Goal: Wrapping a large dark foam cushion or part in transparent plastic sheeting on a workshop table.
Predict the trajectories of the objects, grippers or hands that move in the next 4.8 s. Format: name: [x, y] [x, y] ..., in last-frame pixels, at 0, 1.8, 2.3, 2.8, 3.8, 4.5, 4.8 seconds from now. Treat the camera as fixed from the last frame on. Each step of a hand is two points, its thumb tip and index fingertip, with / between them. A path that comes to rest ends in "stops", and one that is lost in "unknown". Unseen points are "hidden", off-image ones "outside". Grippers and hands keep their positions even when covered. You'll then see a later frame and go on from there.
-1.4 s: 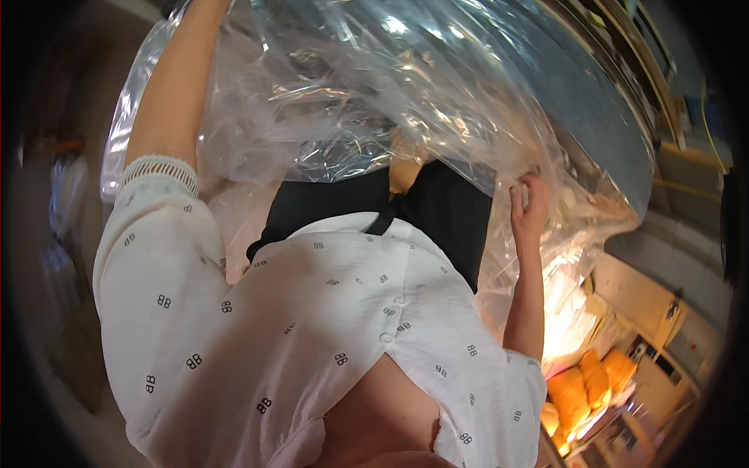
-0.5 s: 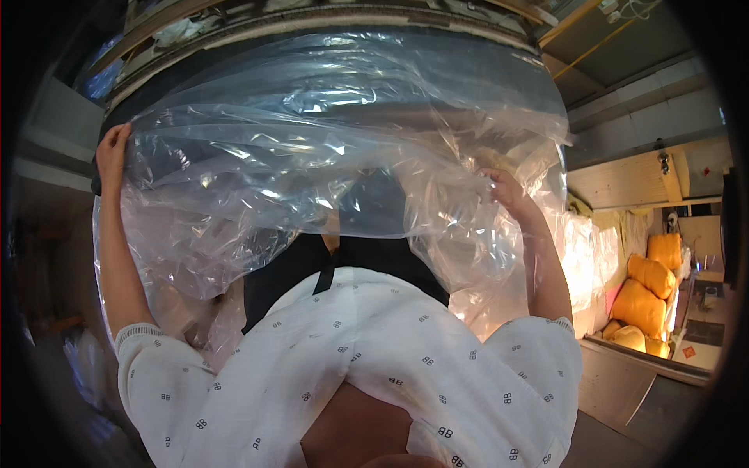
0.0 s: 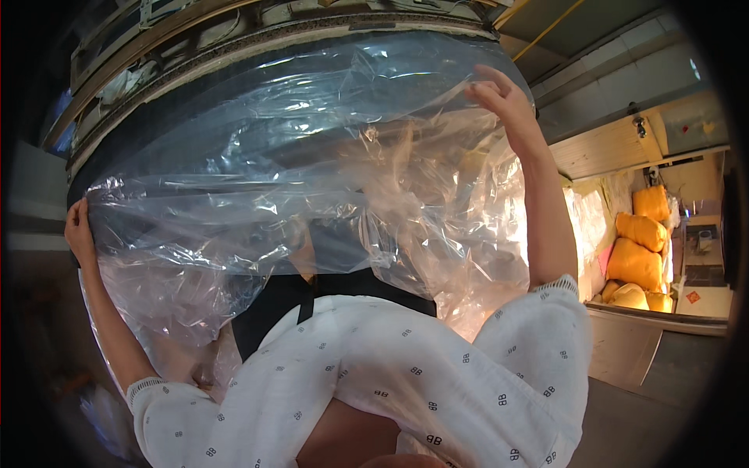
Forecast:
large transparent plastic sheet: [322, 175] [287, 168] [287, 160] [291, 152] [274, 221] [360, 172] [371, 158]
left hand: [80, 201]/[81, 200] [82, 168]/[80, 169] [83, 141]/[82, 143] [68, 160]/[72, 160] [59, 382]/[57, 381] [389, 79]/[402, 65] [391, 77]/[395, 71]
right hand: [486, 85]/[485, 66] [473, 28]/[473, 26] [458, 20]/[464, 23] [480, 16]/[479, 26] [379, 101]/[369, 85] [413, 114]/[401, 83] [444, 105]/[420, 84]

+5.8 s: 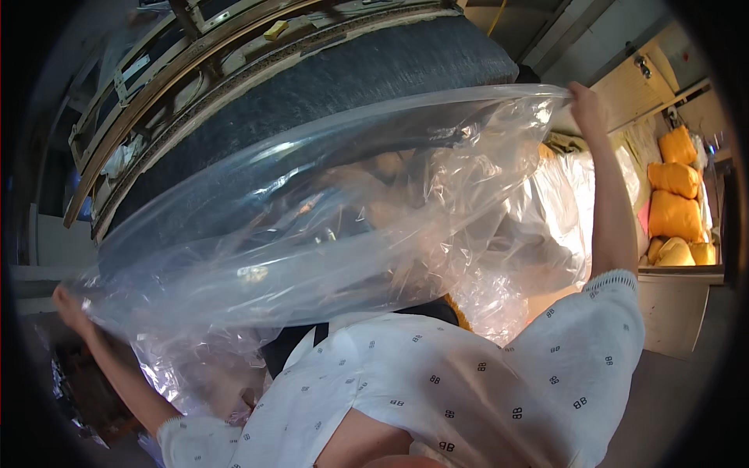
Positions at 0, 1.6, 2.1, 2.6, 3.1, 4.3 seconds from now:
large transparent plastic sheet: [339, 216] [246, 227] [226, 236] [169, 283] [229, 230] [316, 193]
left hand: [62, 290]/[59, 286] [95, 261]/[98, 256] [93, 251]/[96, 249] [90, 254]/[92, 253] [92, 254]/[93, 253] [96, 351]/[95, 348]
right hand: [574, 97]/[570, 92] [474, 22]/[474, 19] [129, 231]/[131, 213] [248, 215]/[241, 225] [534, 182]/[527, 167] [453, 50]/[456, 34]

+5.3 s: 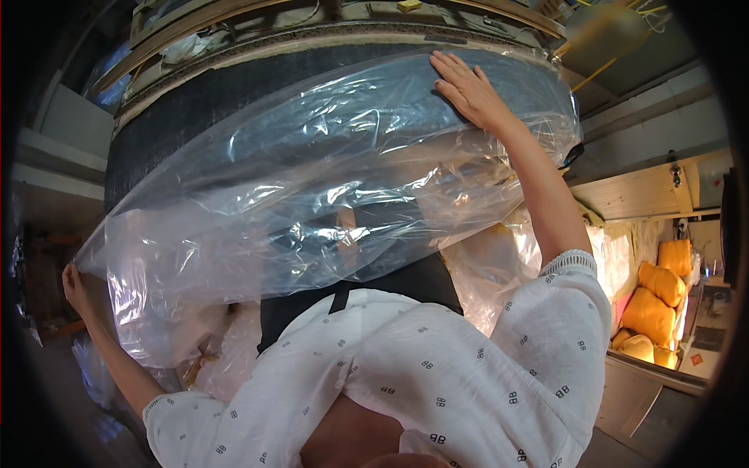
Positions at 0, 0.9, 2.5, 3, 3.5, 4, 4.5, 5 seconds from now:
large transparent plastic sheet: [339, 187] [285, 147] [372, 162] [311, 149] [309, 141] [301, 137] [262, 146] [198, 223]
left hand: [71, 268]/[71, 263] [91, 137]/[91, 135] [76, 243]/[77, 236] [62, 215]/[61, 207] [149, 91]/[149, 92] [142, 91]/[145, 90] [93, 122]/[101, 113] [114, 175]/[106, 169]
right hand: [442, 86]/[438, 60] [548, 21]/[553, 22] [477, 91]/[480, 69] [528, 22]/[525, 17] [535, 56]/[538, 57] [540, 52]/[542, 54] [525, 31]/[529, 24] [154, 148]/[144, 129]

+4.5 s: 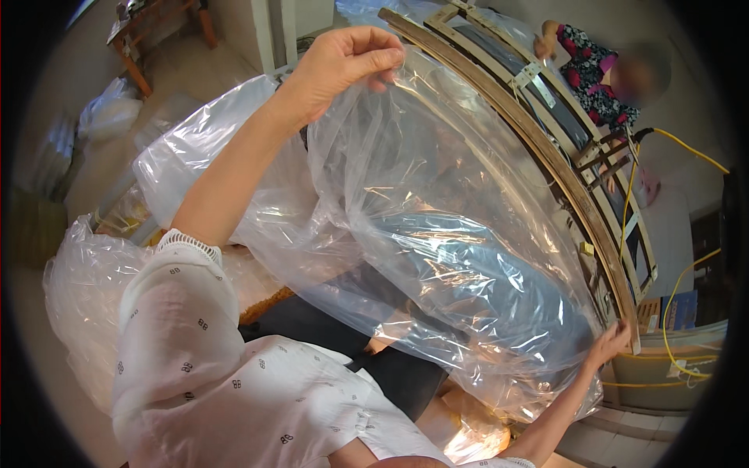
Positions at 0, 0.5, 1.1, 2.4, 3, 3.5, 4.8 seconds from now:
large transparent plastic sheet: [433, 234] [400, 280] [358, 263] [459, 289] [445, 290] [440, 293] [435, 237]
left hand: [398, 57]/[402, 58] [386, 145]/[390, 132] [362, 156]/[365, 133] [352, 64]/[350, 63] [218, 42]/[222, 39] [176, 76]/[180, 69] [383, 52]/[384, 58]
right hand: [617, 325]/[624, 322] [440, 191]/[455, 172] [399, 182]/[392, 159] [559, 330]/[572, 327] [526, 322]/[550, 306] [563, 288]/[567, 282] [610, 331]/[608, 337]

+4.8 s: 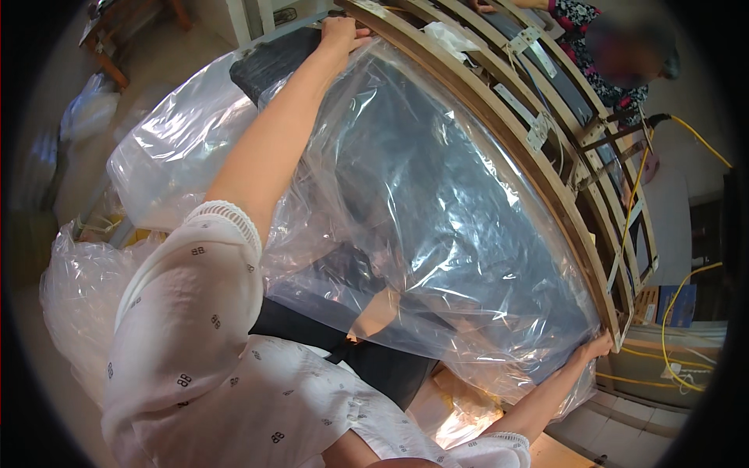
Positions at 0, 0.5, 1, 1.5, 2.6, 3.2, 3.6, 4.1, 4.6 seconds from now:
large transparent plastic sheet: [421, 222] [428, 217] [390, 202] [377, 215] [480, 321] [475, 335] [490, 301] [459, 255] [461, 257]
left hand: [360, 16]/[362, 23] [381, 26]/[365, 35] [281, 19]/[300, 34] [249, 53]/[266, 36] [370, 99]/[368, 94] [239, 176]/[244, 168] [287, 31]/[288, 25] [405, 43]/[398, 42] [390, 37]/[379, 36]
right hand: [608, 326]/[605, 330] [608, 333]/[604, 334] [583, 357]/[593, 359] [573, 370]/[584, 371] [555, 369]/[572, 361] [581, 338]/[591, 335] [620, 327]/[619, 326] [601, 315]/[599, 318] [609, 327]/[604, 330]

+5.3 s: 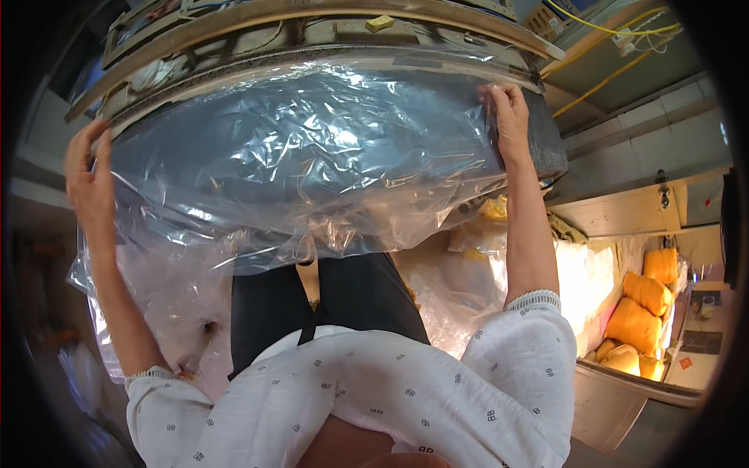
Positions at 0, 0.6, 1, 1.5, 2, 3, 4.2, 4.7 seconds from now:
large transparent plastic sheet: [310, 170] [275, 190] [278, 189] [288, 182] [299, 180] [197, 242] [204, 186] [366, 182]
left hand: [106, 130]/[100, 121] [389, 382]/[356, 386] [386, 343]/[356, 340] [440, 309]/[424, 295] [451, 305]/[442, 289] [101, 291]/[101, 283] unknown
right hand: [494, 88]/[493, 92] [505, 92]/[502, 91] [510, 91]/[507, 90] [503, 89]/[502, 90] [506, 95]/[503, 95] [364, 250]/[341, 231] [447, 267]/[444, 259] [641, 161]/[650, 166]

